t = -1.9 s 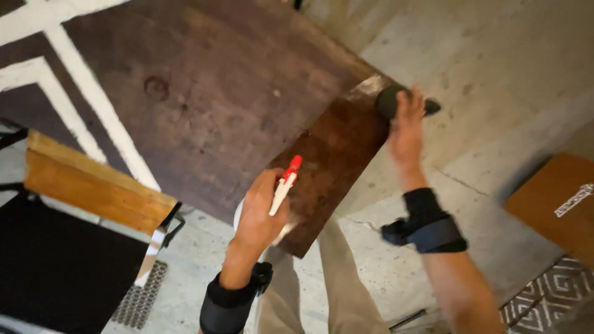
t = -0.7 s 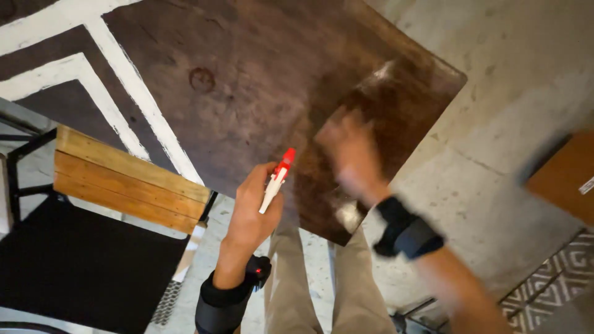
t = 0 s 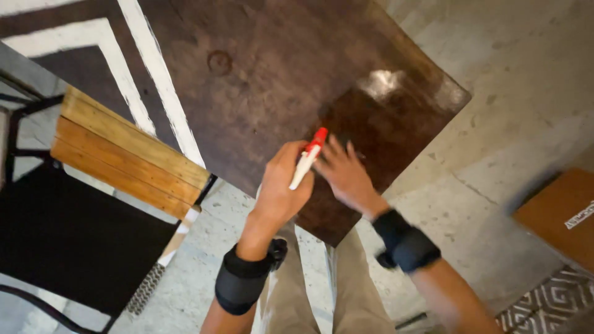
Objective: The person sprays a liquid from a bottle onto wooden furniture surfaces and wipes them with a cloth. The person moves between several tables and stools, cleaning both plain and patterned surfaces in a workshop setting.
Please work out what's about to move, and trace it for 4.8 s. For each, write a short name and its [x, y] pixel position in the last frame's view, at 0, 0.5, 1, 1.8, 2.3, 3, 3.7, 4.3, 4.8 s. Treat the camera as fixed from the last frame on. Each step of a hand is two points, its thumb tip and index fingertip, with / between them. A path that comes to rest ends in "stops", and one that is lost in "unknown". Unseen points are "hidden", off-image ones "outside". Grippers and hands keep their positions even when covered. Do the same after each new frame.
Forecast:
white spray bottle with red nozzle: [304, 165] [298, 130] [279, 135] [264, 146] [229, 141] [251, 228] [223, 252] [219, 243] [228, 202]
dark gray cloth: [329, 154] [409, 47] [412, 34] [343, 90] [292, 140] [327, 167] [333, 144] [338, 170] [301, 186]
left hand: [304, 167]/[306, 145] [297, 133]/[298, 110] [279, 142]/[280, 117] [265, 151]/[267, 126] [232, 143]/[228, 121] [253, 233]/[248, 219] [223, 254]/[217, 239] [221, 241]/[212, 226] [230, 205]/[222, 187]
right hand: [331, 174]/[312, 155] [402, 69]/[412, 33] [407, 56]/[411, 23] [338, 116]/[341, 82] [299, 157]/[282, 135] [345, 174]/[321, 166] [335, 161]/[322, 145] [348, 179]/[332, 171] [320, 192]/[298, 186]

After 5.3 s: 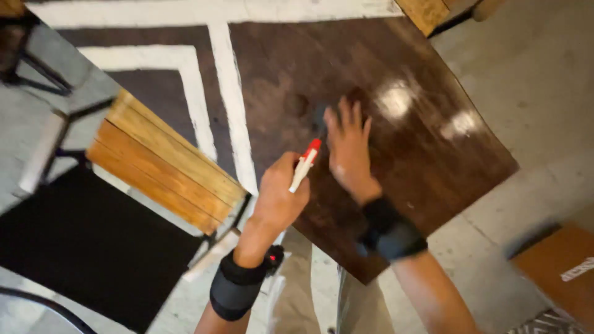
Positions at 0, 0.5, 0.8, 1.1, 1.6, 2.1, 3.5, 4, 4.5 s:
white spray bottle with red nozzle: [303, 170] [256, 140] [241, 131] [254, 124] [271, 112] [211, 143] [232, 256] [221, 243] [181, 199]
dark gray cloth: [328, 121] [394, 43] [320, 143] [385, 15] [410, 71] [321, 124] [305, 117] [319, 151] [262, 159]
left hand: [301, 174]/[300, 164] [257, 145]/[258, 123] [244, 137]/[245, 115] [255, 129]/[256, 107] [271, 116]/[268, 92] [214, 144]/[211, 123] [235, 260]/[226, 244] [225, 246]/[215, 230] [183, 203]/[176, 188]
right hand: [331, 138]/[330, 111] [363, 65]/[381, 34] [339, 161]/[323, 144] [379, 47]/[392, 10] [403, 93]/[422, 60] [340, 142]/[321, 122] [315, 134]/[302, 111] [340, 165]/[322, 146] [280, 171]/[258, 156]

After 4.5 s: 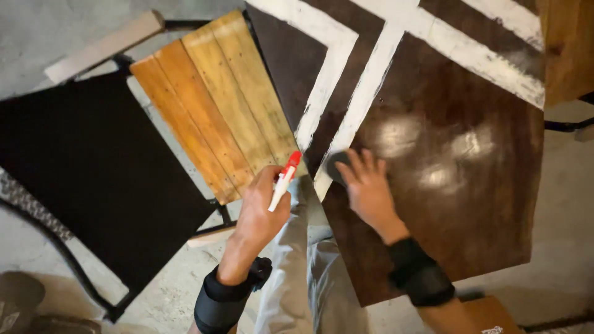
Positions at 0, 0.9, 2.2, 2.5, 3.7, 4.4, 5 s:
white spray bottle with red nozzle: [282, 186] [263, 167] [430, 80] [463, 44] [278, 67] [224, 114] [226, 109]
dark gray cloth: [342, 166] [449, 65] [410, 52] [464, 115] [339, 102] [349, 94] [384, 112]
left hand: [282, 189]/[282, 172] [266, 172]/[264, 148] [429, 83]/[436, 59] [460, 49]/[470, 20] [279, 76]/[279, 47] [226, 119]/[222, 94] [227, 114]/[226, 87]
right hand: [353, 184]/[340, 162] [443, 89]/[452, 48] [409, 81]/[416, 49] [460, 129]/[464, 107] [356, 124]/[339, 98] [375, 112]/[348, 91] [399, 134]/[389, 107]

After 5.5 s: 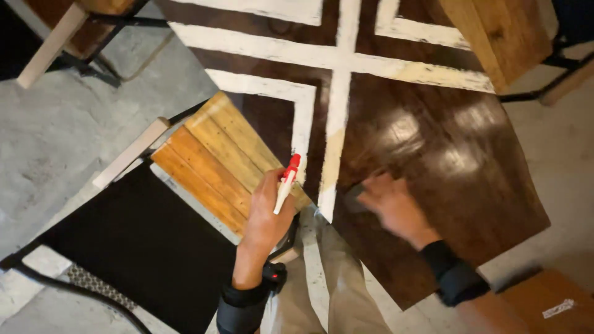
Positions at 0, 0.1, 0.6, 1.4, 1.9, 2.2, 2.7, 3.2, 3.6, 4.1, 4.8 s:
white spray bottle with red nozzle: [286, 188] [290, 187] [295, 198] [374, 226] [392, 265] [363, 291] outside outside outside outside outside
dark gray cloth: [359, 196] [425, 146] [406, 174] [506, 173] [490, 236] [360, 249] [436, 290] outside outside outside outside
left hand: [287, 191]/[285, 169] [291, 192]/[290, 170] [296, 204]/[297, 180] [377, 230]/[382, 213] [391, 267]/[401, 252] [363, 293]/[371, 277] outside outside outside outside outside
right hand: [381, 208]/[362, 194] [429, 165]/[433, 139] [412, 195]/[410, 170] [484, 192]/[504, 174] [472, 250]/[485, 231] [367, 266]/[360, 248] [440, 306]/[437, 286] outside outside outside outside

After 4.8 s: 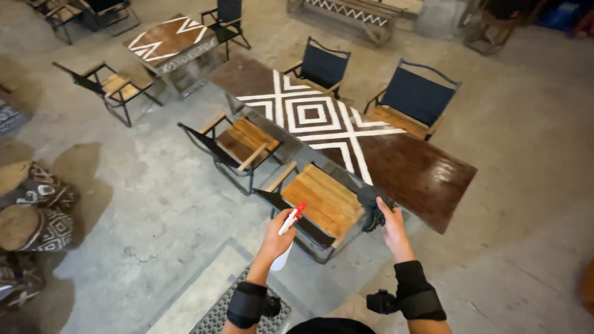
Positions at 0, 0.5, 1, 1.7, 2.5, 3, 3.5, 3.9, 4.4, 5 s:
white spray bottle with red nozzle: [286, 233] [262, 206] [224, 157] [194, 111] [253, 88] [299, 90] [329, 96] [324, 92] [325, 96] [319, 98]
dark gray cloth: [371, 204] [335, 178] [288, 133] [257, 108] [306, 120] [328, 128] [346, 129] [378, 129] [374, 122] [348, 136]
left hand: [292, 227]/[296, 213] [268, 200]/[272, 190] [228, 153]/[232, 143] [202, 107]/[207, 103] [258, 87]/[265, 83] [301, 90]/[308, 88] [328, 96]/[333, 95] [324, 93]/[329, 92] [324, 96]/[329, 97] [318, 98]/[323, 98]
right hand: [379, 200]/[373, 199] [336, 173]/[336, 172] [288, 130]/[288, 133] [255, 106]/[258, 111] [305, 117]/[307, 123] [326, 124]/[327, 131] [344, 127]/[352, 131] [377, 131]/[384, 127] [371, 125]/[379, 120] [348, 140]/[353, 132]

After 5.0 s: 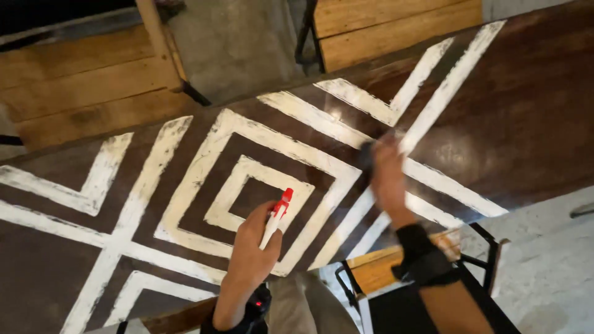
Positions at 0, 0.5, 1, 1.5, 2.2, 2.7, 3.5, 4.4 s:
white spray bottle with red nozzle: [274, 223] [258, 225] [221, 242] [255, 275] [303, 304] [295, 317] [233, 266] [198, 259]
dark gray cloth: [371, 156] [309, 187] [259, 168] [291, 170] [331, 252] [299, 253] [294, 234] [315, 99]
left hand: [277, 229]/[275, 203] [262, 230]/[258, 204] [229, 248]/[226, 221] [261, 282]/[259, 257] [307, 312]/[304, 292] [300, 320]/[295, 301] [238, 269]/[233, 262] [206, 260]/[188, 242]
right hand: [383, 167]/[379, 141] [325, 200]/[303, 183] [282, 190]/[258, 167] [304, 190]/[291, 166] [336, 265]/[321, 248] [302, 268]/[289, 256] [306, 250]/[288, 235] [317, 117]/[312, 86]

